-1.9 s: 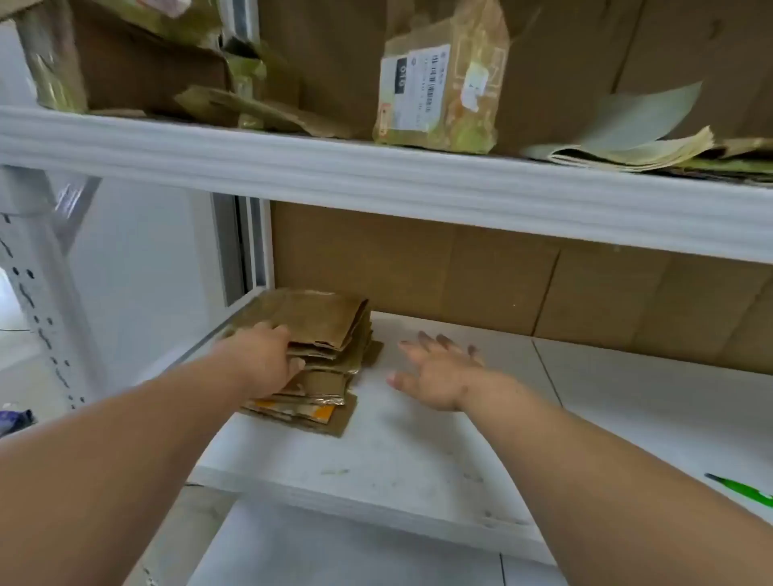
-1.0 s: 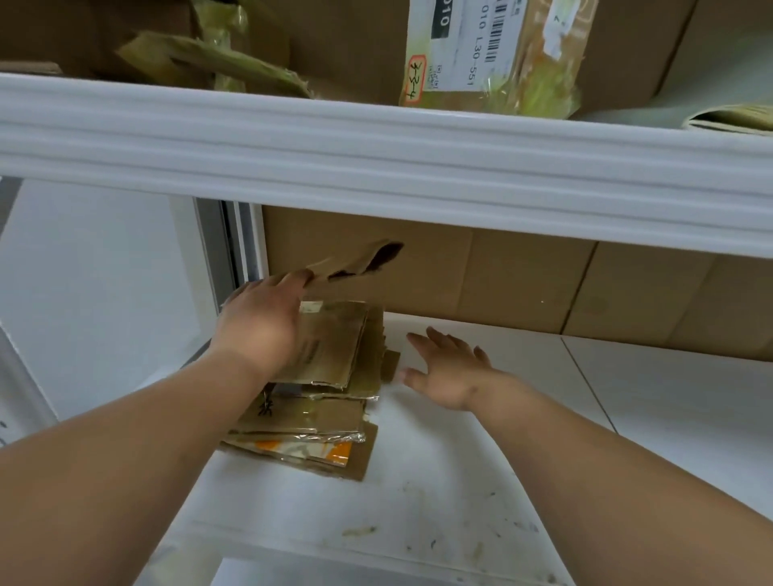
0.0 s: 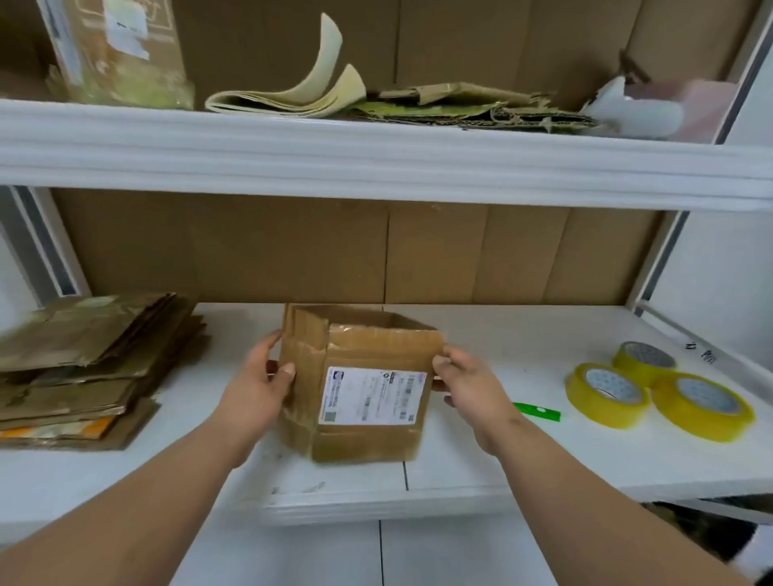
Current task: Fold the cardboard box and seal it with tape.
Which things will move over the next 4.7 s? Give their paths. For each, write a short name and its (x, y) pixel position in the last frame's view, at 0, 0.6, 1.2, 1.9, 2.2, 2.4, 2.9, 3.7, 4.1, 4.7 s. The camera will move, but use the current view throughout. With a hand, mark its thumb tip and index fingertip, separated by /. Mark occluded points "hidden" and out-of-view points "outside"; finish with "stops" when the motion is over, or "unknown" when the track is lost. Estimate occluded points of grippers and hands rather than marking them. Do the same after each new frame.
small cardboard box with white label: (360, 384) (346, 394) (346, 403) (351, 404) (351, 403) (349, 403) (350, 409) (350, 408) (402, 395) (442, 392)
left hand: (291, 358)/(287, 326) (304, 337)/(292, 305) (309, 380)/(324, 371) (315, 382)/(323, 390) (318, 380)/(303, 366) (320, 381)/(288, 312) (313, 376)/(327, 353) (337, 413)/(348, 361) (390, 389)/(392, 336) (443, 380)/(432, 343)
right hand: (438, 356)/(421, 355) (394, 378)/(388, 346) (388, 388)/(385, 362) (396, 372)/(390, 381) (392, 371)/(400, 352) (384, 369)/(417, 310) (391, 367)/(380, 353) (380, 385)/(384, 358) (423, 366)/(434, 334) (489, 355)/(485, 329)

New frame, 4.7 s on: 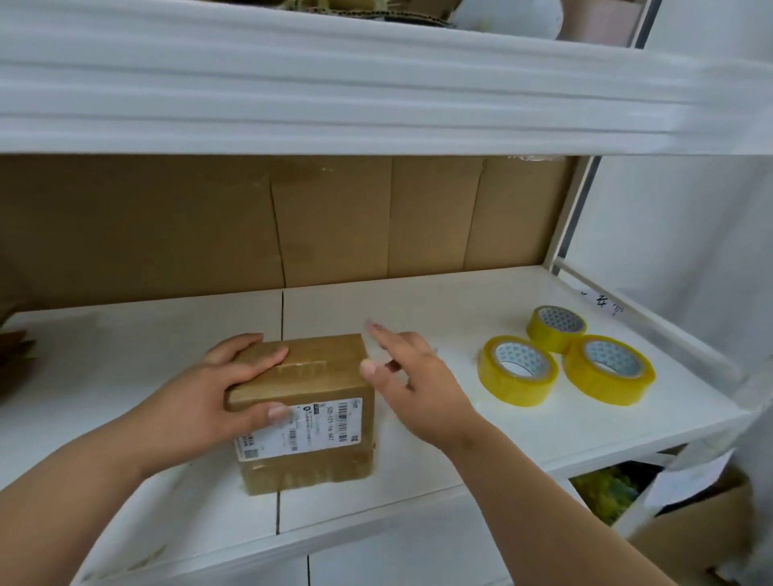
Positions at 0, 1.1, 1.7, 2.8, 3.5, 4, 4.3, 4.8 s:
small cardboard box with white label: (304, 413) (308, 421) (287, 429) stops
yellow packing tape roll: (517, 370) (374, 314) (298, 340) (296, 341) (339, 352) (360, 324) (446, 332) (429, 355)
left hand: (283, 410)/(296, 348) (287, 365)/(283, 356) (245, 359)/(238, 369) (205, 353)/(208, 368) (182, 353)/(189, 361) (174, 348)/(187, 358) (191, 342)/(200, 353) (183, 360)/(185, 355)
right hand: (364, 358)/(367, 321) (359, 353)/(358, 335) (282, 387)/(283, 367) (298, 349)/(311, 337) (345, 357)/(354, 360) (332, 304)/(383, 314) (369, 298)/(412, 298) (386, 325)/(403, 332)

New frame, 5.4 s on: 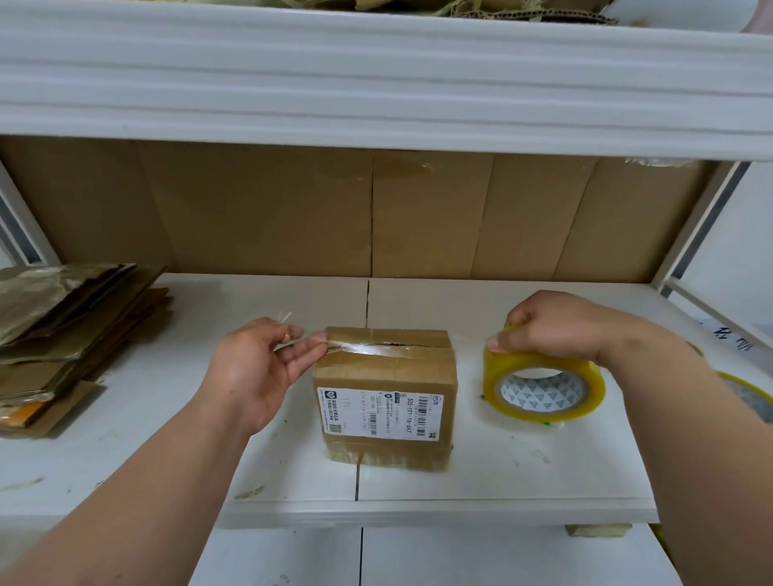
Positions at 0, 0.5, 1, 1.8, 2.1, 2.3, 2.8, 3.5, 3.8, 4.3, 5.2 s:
small cardboard box with white label: (386, 396) (386, 396) (387, 391) (378, 391) (369, 392) (370, 396) (356, 394) (375, 371) (384, 355) (384, 356) (402, 346)
yellow packing tape roll: (542, 379) (530, 378) (503, 399) (485, 406) (468, 432) (466, 434) (454, 448) (435, 434) (423, 424) (414, 432) (432, 426)
left hand: (288, 331)/(290, 326) (285, 336)/(290, 333) (310, 373)/(317, 375) (335, 322)/(330, 356) (331, 326)/(322, 338) (365, 324)/(326, 333) (325, 331)/(326, 330) (379, 393)/(369, 323) (374, 368)/(391, 325) (383, 362)/(388, 335) (400, 369)/(394, 381)
right hand: (484, 340)/(518, 352) (462, 330)/(507, 347) (447, 348)/(485, 374) (438, 355)/(465, 378) (427, 365)/(455, 394) (425, 368)/(454, 398) (412, 398)/(442, 406) (414, 406)/(407, 402) (404, 383)/(408, 381) (408, 408)/(413, 387) (430, 417)/(429, 395)

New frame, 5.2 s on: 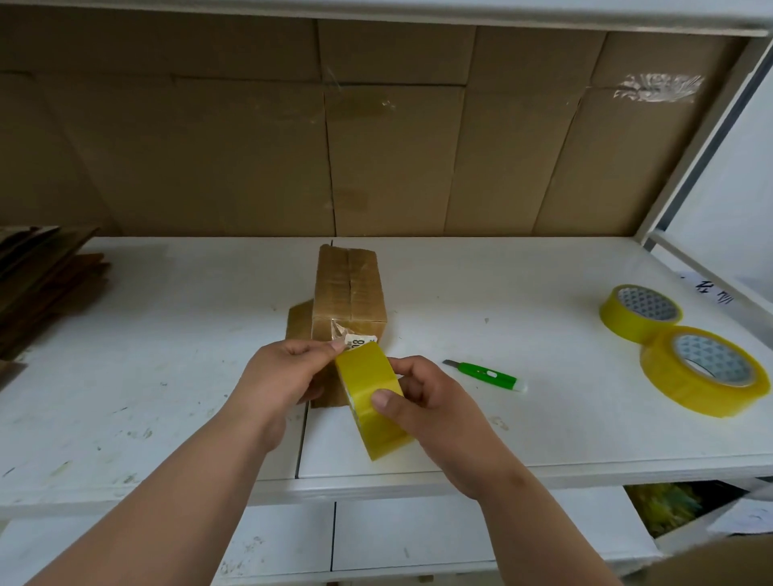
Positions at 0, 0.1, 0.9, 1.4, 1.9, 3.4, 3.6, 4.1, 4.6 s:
green utility knife: (484, 375) (484, 375) (440, 330) (372, 334) (356, 332) (436, 327) stops
left hand: (344, 337)/(340, 350) (344, 331)/(342, 350) (358, 359)/(359, 352) (352, 356)/(356, 354) (352, 354)/(354, 354) (347, 368)/(350, 356) (350, 370)/(358, 354) (325, 320)/(318, 339) (359, 327)/(359, 285)
right hand: (370, 390)/(372, 366) (372, 388)/(368, 365) (442, 338)/(442, 334) (388, 324)/(368, 320) (378, 319)/(362, 317) (376, 324)/(374, 350) (371, 337)/(366, 345) (366, 346)/(364, 347) (362, 339)/(366, 346)

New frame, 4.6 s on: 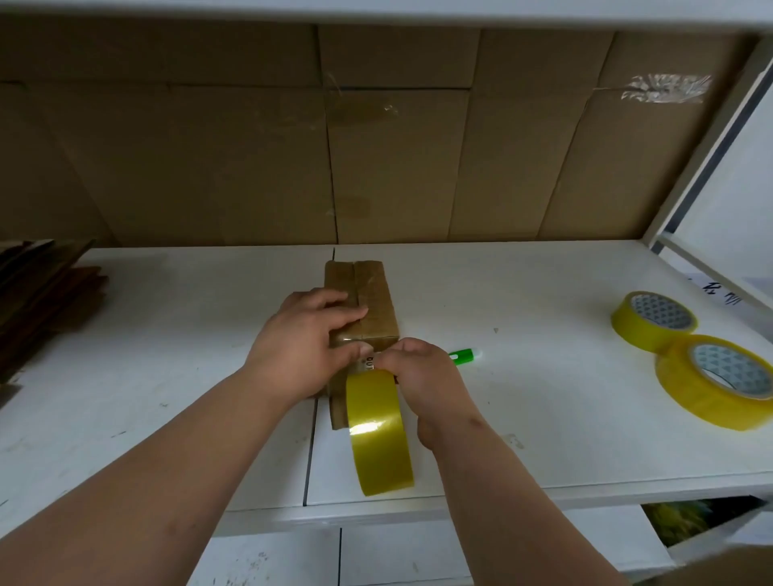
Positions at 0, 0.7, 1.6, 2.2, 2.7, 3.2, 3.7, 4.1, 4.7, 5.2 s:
yellow packing tape roll: (378, 430) (396, 443) (390, 433) (440, 390) (475, 332) (478, 327) (474, 326) (438, 346) (433, 353) (423, 364)
left hand: (368, 344)/(366, 300) (357, 346)/(360, 292) (357, 358)/(352, 373) (336, 297)/(346, 315) (309, 272)/(315, 276) (309, 302)/(310, 314) (308, 312)/(307, 323) (307, 338)/(302, 354) (308, 338)/(334, 333) (335, 325)/(327, 310)
right hand: (371, 358)/(376, 365) (384, 378)/(383, 380) (379, 356)/(377, 355) (464, 391)/(464, 400) (488, 299)/(482, 318) (462, 282)/(467, 304) (452, 281)/(456, 303) (409, 303)/(424, 321) (402, 309)/(413, 323) (388, 313)/(407, 324)

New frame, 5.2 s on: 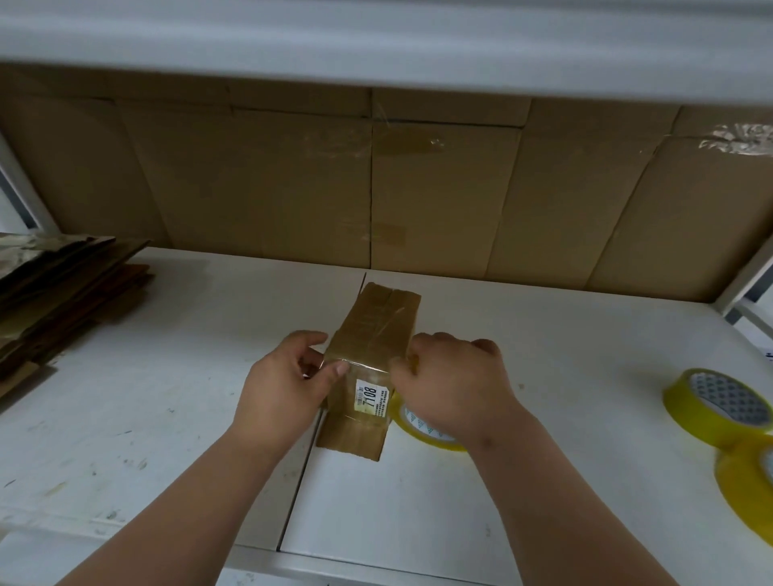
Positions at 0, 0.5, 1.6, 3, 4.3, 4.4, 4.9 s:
small cardboard box with white label: (368, 365) (368, 361) (382, 334) (384, 324) stops
yellow packing tape roll: (428, 418) (435, 417) (384, 411) (363, 424) (362, 423) (362, 423) (354, 425)
green utility knife: (446, 426) (446, 426) (446, 426) (446, 426) (367, 354) (366, 353) (393, 346)
left hand: (342, 359)/(337, 342) (321, 361)/(331, 342) (370, 350)/(345, 294) (348, 360)/(339, 369) (351, 367)/(352, 368) stops
right hand: (398, 356)/(418, 370) (394, 368)/(405, 362) (383, 396)/(388, 378) (362, 428)/(357, 422) (389, 357)/(371, 356) (386, 354)/(370, 354) (420, 348)/(402, 349)

